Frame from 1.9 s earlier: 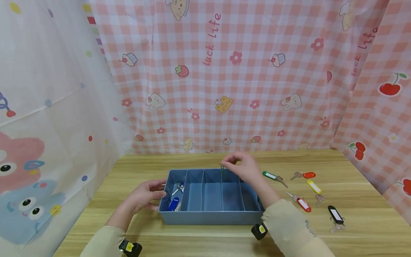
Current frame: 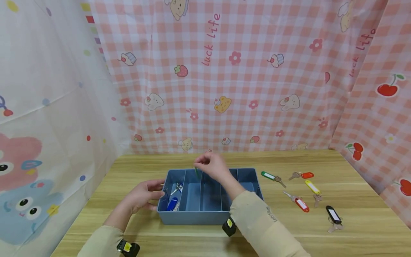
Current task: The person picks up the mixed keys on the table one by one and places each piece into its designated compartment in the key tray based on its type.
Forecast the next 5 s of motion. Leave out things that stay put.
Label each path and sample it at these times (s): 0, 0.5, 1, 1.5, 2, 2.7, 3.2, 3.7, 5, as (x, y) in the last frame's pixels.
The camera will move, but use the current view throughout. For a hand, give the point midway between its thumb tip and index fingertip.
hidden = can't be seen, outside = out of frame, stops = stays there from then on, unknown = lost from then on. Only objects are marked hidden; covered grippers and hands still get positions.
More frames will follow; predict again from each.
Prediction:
key with green tag: (196, 172) (193, 187) stops
right hand: (194, 162) (194, 163) (198, 163) (208, 163) (218, 164) (238, 165) (253, 164) (261, 164) (269, 173)

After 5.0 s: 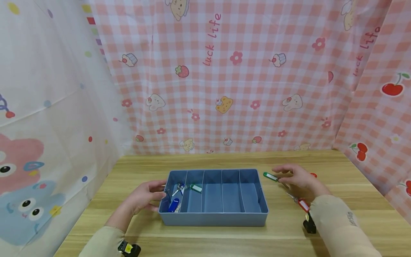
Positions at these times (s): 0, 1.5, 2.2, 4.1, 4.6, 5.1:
key with green tag: (273, 178) (272, 178) (270, 176) (250, 168) (237, 170) (224, 175)
right hand: (271, 173) (269, 177) (268, 171) (248, 158) (235, 159) (222, 164)

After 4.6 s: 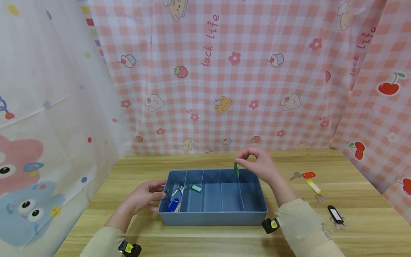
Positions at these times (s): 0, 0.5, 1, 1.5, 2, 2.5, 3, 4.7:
key with green tag: (236, 169) (223, 174) (212, 176) (203, 179) (199, 183) (196, 185) (199, 197) (199, 197)
right hand: (234, 159) (221, 164) (210, 166) (199, 168) (195, 171) (193, 173) (191, 170) (230, 170)

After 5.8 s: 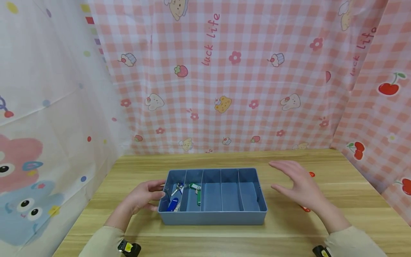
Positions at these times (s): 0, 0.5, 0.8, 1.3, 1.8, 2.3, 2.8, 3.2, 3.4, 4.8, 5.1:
key with red tag: (306, 208) (306, 208) (306, 208) (306, 208) (306, 208) (306, 208) (301, 203) (296, 197) (294, 193) (271, 169) (263, 169)
right hand: (266, 173) (280, 176) (287, 182) (290, 190) (294, 192) (294, 193) (294, 195) (293, 187) (292, 185) (270, 161) (263, 161)

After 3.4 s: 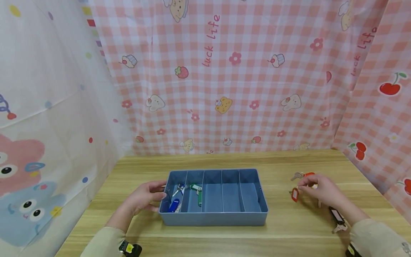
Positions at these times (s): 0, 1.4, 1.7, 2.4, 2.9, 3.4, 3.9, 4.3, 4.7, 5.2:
key with red tag: (295, 193) (272, 170) (264, 169) (245, 169) (229, 169) (218, 170) (214, 173) (213, 199) stops
right hand: (293, 185) (271, 162) (264, 162) (245, 161) (229, 161) (218, 162) (214, 166) (214, 164) (214, 166) (221, 167)

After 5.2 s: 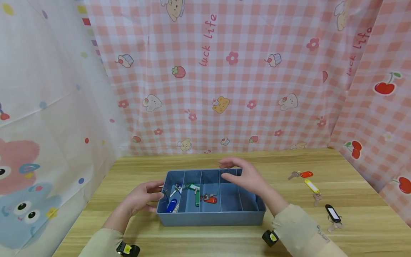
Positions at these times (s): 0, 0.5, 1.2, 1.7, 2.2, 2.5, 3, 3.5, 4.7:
right hand: (218, 167) (228, 168) (239, 174) (253, 172) (269, 166) (276, 161) (286, 162) (290, 167) (292, 174)

